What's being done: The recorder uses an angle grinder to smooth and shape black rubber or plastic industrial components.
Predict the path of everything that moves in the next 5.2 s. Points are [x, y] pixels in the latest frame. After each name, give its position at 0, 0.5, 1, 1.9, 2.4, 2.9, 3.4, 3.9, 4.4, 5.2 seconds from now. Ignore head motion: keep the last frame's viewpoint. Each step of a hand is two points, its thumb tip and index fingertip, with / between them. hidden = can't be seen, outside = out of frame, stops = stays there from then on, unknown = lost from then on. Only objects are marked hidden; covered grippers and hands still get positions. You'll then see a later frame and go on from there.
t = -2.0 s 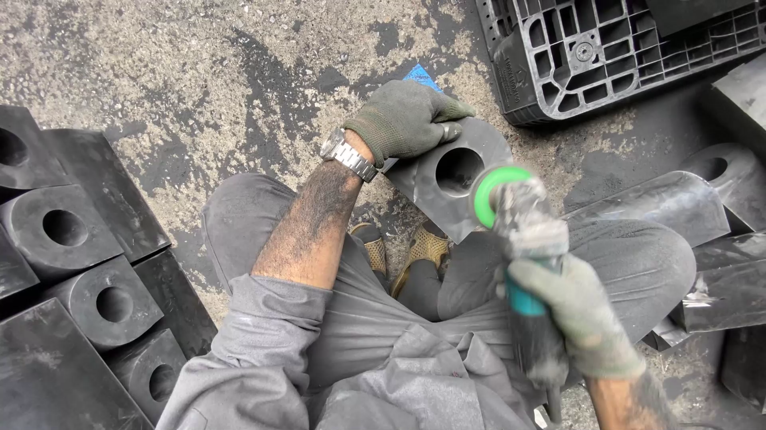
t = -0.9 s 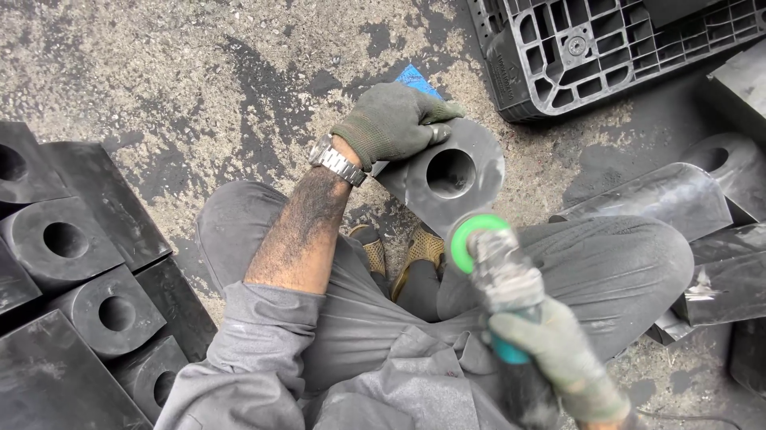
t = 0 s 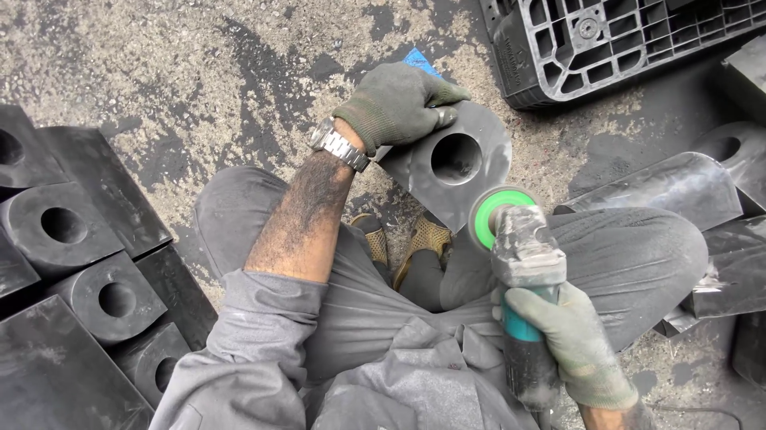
angle grinder with green disc: [528, 290] [534, 287] [542, 289] [523, 290] [503, 296] [504, 298] [511, 302] [517, 304] [519, 306] [511, 310]
left hand: [455, 115]/[463, 96] [452, 114]/[462, 96] [454, 127]/[456, 93] [459, 153]/[501, 120] [435, 150]/[397, 125] [441, 150]/[411, 121] [440, 150]/[412, 119] [439, 150]/[415, 112] stops
right hand: [512, 295]/[502, 292] [520, 288]/[509, 285] [533, 288]/[523, 276] [506, 293]/[499, 284] [487, 303]/[479, 291] [491, 304]/[481, 298] [498, 307]/[487, 301] [500, 307]/[493, 295] [505, 308]/[494, 301] [496, 316]/[486, 306]

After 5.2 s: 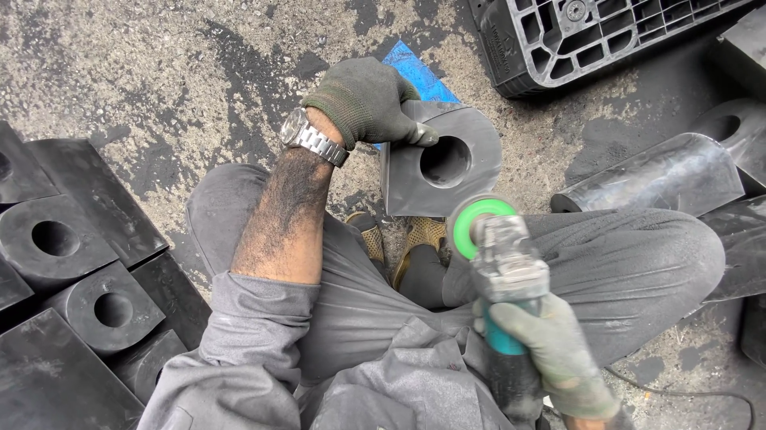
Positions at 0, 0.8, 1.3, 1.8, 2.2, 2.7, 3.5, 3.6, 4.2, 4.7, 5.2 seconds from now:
angle grinder with green disc: [511, 303] [496, 296] [501, 297] [490, 300] [514, 295] [512, 298] [491, 310] [519, 300] [480, 316] [545, 287] [483, 316]
right hand: [496, 310]/[486, 300] [477, 301]/[475, 295] [489, 307]/[484, 296] [477, 313]/[474, 299] [499, 303]/[490, 293] [496, 303]/[488, 293] [477, 319]/[470, 300] [505, 304]/[494, 292] [462, 329]/[456, 305] [537, 291]/[523, 274] [468, 325]/[460, 311]

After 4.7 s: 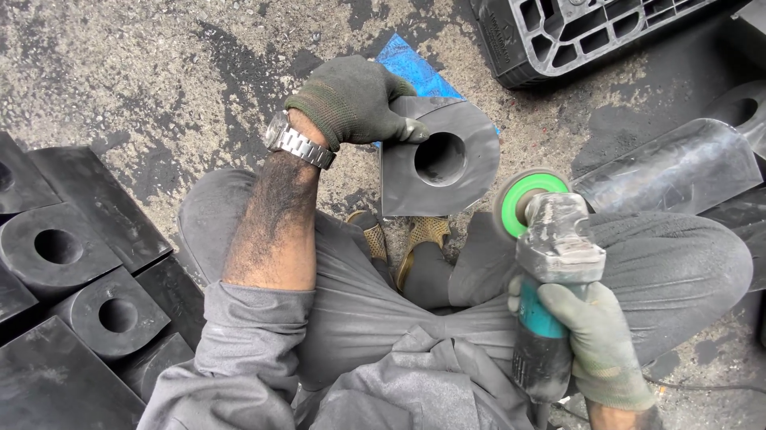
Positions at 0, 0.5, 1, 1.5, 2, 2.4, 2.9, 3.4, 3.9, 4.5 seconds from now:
angle grinder with green disc: [552, 284] [488, 315] [524, 298] [540, 280] [520, 300] [480, 310] [441, 290] [454, 274] [460, 268] [460, 277]
left hand: [421, 139]/[404, 93] [422, 141]/[408, 93] [419, 139]/[405, 97] [430, 142]/[403, 107] [434, 132]/[487, 57] [429, 130]/[443, 89] [427, 117]/[397, 101] [423, 111]/[411, 98] [429, 124]/[408, 102] [429, 121]/[408, 103]
right hand: [544, 290]/[529, 272] [473, 325]/[465, 311] [510, 306]/[500, 295] [530, 282]/[515, 271] [501, 309]/[495, 290] [455, 316]/[459, 298] [416, 297]/[422, 271] [434, 279]/[436, 270] [437, 272]/[439, 257] [438, 288]/[445, 272]

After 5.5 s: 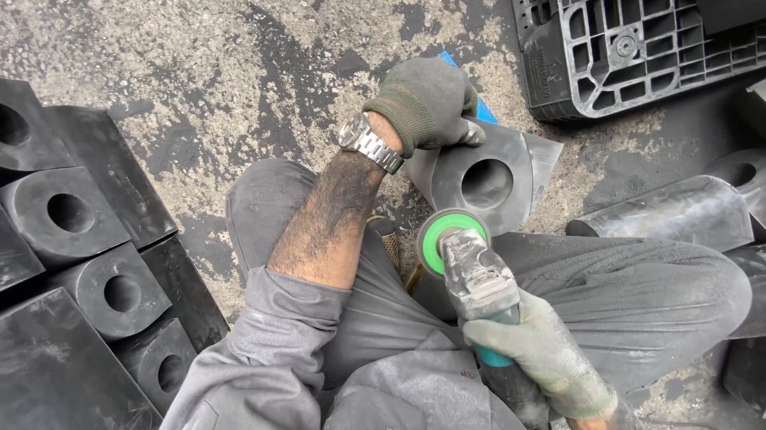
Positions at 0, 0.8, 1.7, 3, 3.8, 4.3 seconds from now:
angle grinder with green disc: [488, 317] [496, 329] [475, 310] [487, 329] [520, 312] [531, 307]
right hand: [468, 324]/[470, 312] [473, 333]/[474, 310] [454, 318]/[451, 295] [467, 332]/[468, 304] [501, 315]/[496, 304] [514, 306]/[504, 298]

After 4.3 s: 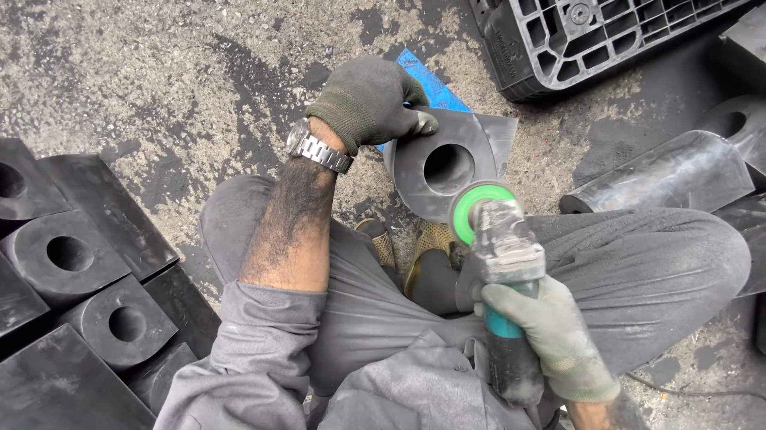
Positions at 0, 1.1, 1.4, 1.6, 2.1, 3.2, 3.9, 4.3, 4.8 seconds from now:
angle grinder with green disc: [509, 289] [480, 312] [529, 280] [478, 313] [478, 313] [466, 285] [514, 280] [486, 280] [489, 263]
black rubber block with a hole: [450, 164] [441, 157] [439, 156] [439, 158] [438, 157] [434, 153] [441, 157] [442, 156] [437, 148]
left hand: [431, 128]/[414, 106] [424, 145]/[477, 69] [429, 140]/[470, 66] [429, 144]/[467, 67] [427, 141]/[464, 69] [426, 132]/[459, 73] [425, 122]/[453, 86] [421, 115]/[447, 95] [412, 109]/[444, 92]
right hand: [490, 291]/[483, 284] [459, 320]/[460, 304] [515, 282]/[506, 274] [458, 319]/[458, 299] [458, 321]/[458, 305] [443, 289]/[448, 277] [497, 287]/[494, 287] [464, 287]/[465, 272] [469, 263]/[469, 257]

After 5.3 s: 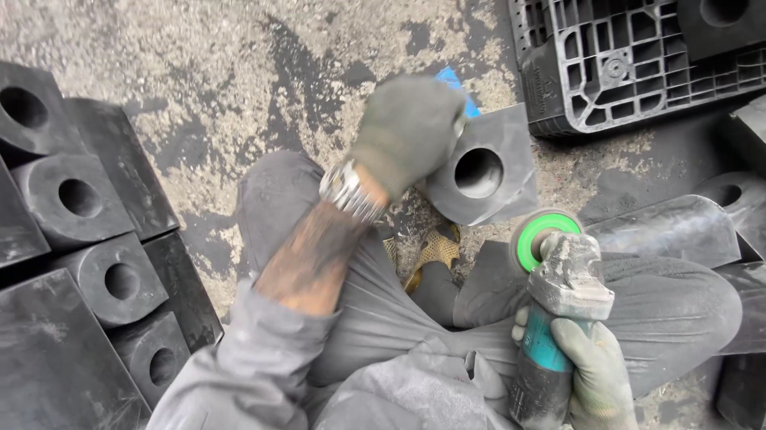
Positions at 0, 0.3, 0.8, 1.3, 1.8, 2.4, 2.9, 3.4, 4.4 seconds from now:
angle grinder with green disc: [558, 319] [552, 303] [545, 288] [543, 293] [545, 290] [590, 290] [586, 277] [575, 276] [583, 278]
left hand: [453, 110]/[448, 121] [530, 361]/[503, 347] [545, 364]/[520, 342] [550, 370]/[522, 356] [553, 370]/[536, 345] [574, 354]/[566, 329] [574, 335]/[571, 316] [572, 339]/[566, 324] [578, 345]/[569, 341]
right hand: [559, 319]/[541, 298] [552, 300]/[530, 288] [545, 284]/[525, 273] [540, 295]/[529, 284] [541, 291]/[531, 277] [568, 312]/[591, 279] [566, 297]/[581, 269] [557, 304]/[574, 268] [566, 306]/[588, 265]

